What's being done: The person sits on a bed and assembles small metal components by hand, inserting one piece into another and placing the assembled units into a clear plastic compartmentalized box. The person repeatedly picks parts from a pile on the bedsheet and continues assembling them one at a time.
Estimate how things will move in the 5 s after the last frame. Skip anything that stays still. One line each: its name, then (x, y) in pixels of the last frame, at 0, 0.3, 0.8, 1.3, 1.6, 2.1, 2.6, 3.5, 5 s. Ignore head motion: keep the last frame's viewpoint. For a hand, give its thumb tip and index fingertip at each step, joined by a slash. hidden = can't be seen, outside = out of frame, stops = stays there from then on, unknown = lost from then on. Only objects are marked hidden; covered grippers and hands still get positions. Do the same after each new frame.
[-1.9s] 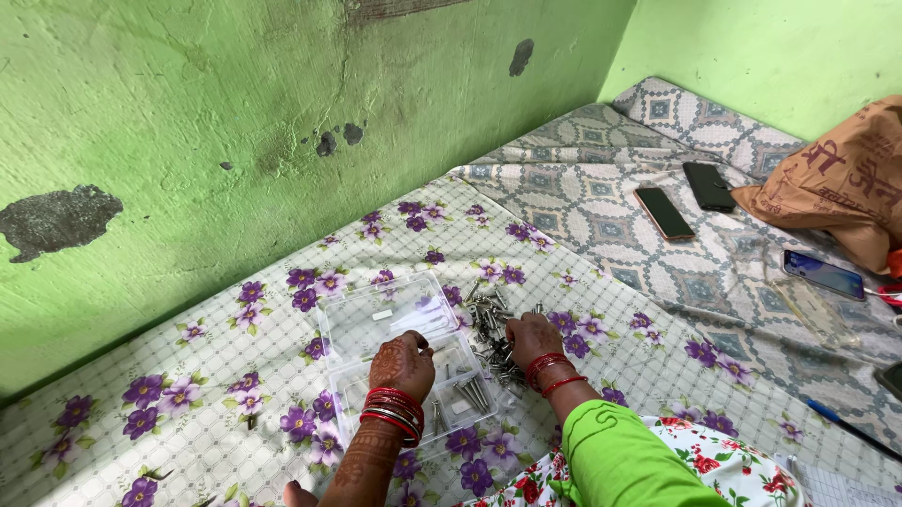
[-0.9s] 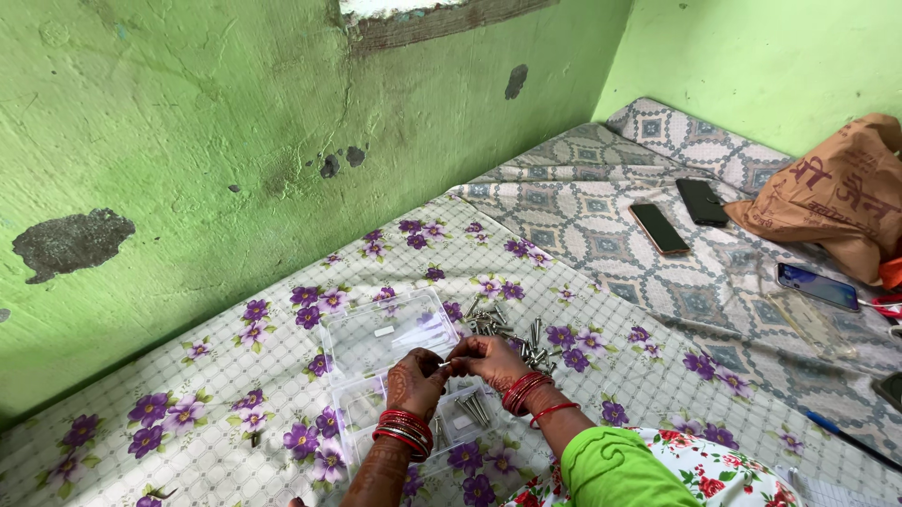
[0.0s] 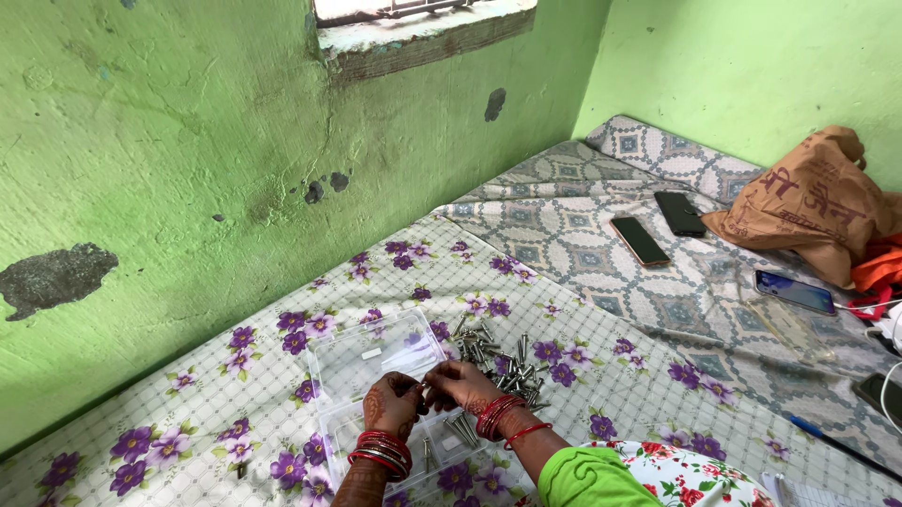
right hand: (428, 377)/(427, 385) (424, 392)/(428, 387) (426, 379)/(427, 384) (425, 398)/(424, 388) (425, 387)/(423, 390) stops

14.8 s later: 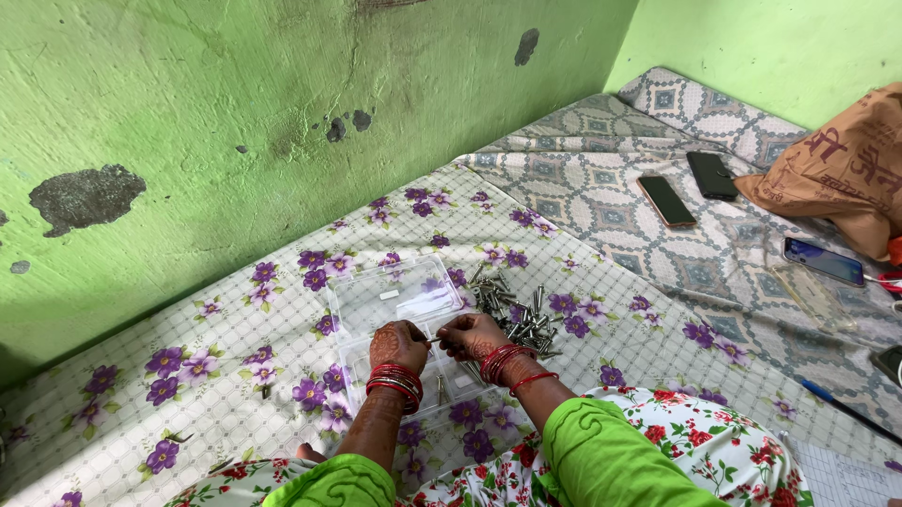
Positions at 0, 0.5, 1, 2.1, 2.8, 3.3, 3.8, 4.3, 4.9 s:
left hand: (427, 337)/(419, 343) (418, 341)/(412, 344) (423, 377)/(426, 373) (427, 367)/(429, 362) (432, 350)/(434, 347) (440, 343)/(434, 342) (438, 344)/(434, 343) (430, 326)/(431, 337) (429, 329)/(431, 342)
right hand: (438, 329)/(443, 335) (449, 334)/(447, 329) (469, 327)/(468, 321) (517, 313)/(522, 310) (493, 339)/(493, 335) (442, 347)/(447, 342) (437, 348)/(443, 341) (435, 340)/(440, 335) (436, 339)/(439, 329)

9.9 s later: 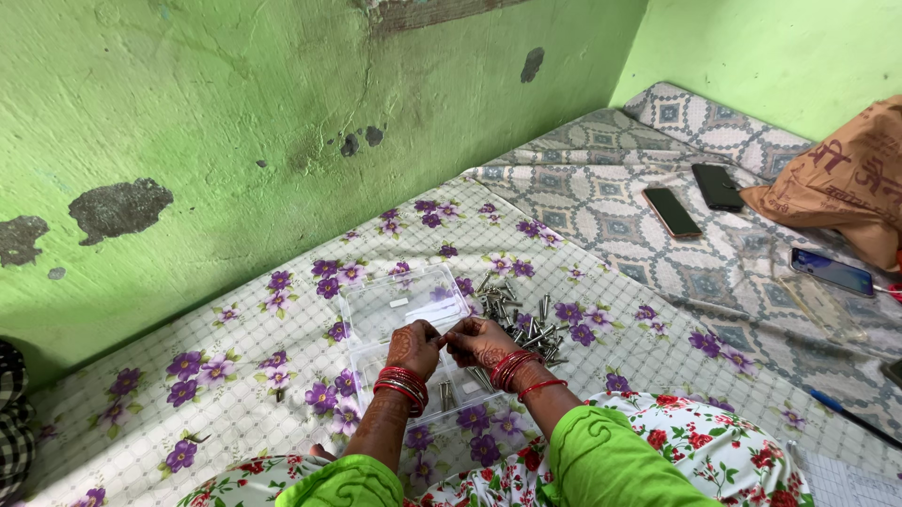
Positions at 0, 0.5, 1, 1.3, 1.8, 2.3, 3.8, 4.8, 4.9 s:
silver metal tube: (444, 337) (439, 342) (437, 345) (436, 346) (429, 343) (433, 345) (412, 352) stops
left hand: (442, 336)/(433, 336) (435, 335)/(430, 348) (429, 336)/(425, 347) (443, 346)/(437, 342) (444, 343)/(431, 340) (436, 345)/(426, 344) (416, 355)/(405, 356) (408, 357)/(400, 362) (413, 357)/(405, 357)
right hand: (449, 334)/(451, 339) (445, 340)/(448, 340) (442, 346)/(443, 342) (445, 341)/(446, 340) (441, 344)/(443, 342) (441, 345)/(444, 343) (419, 350)/(420, 345) (414, 358)/(414, 346) (420, 344)/(417, 344)

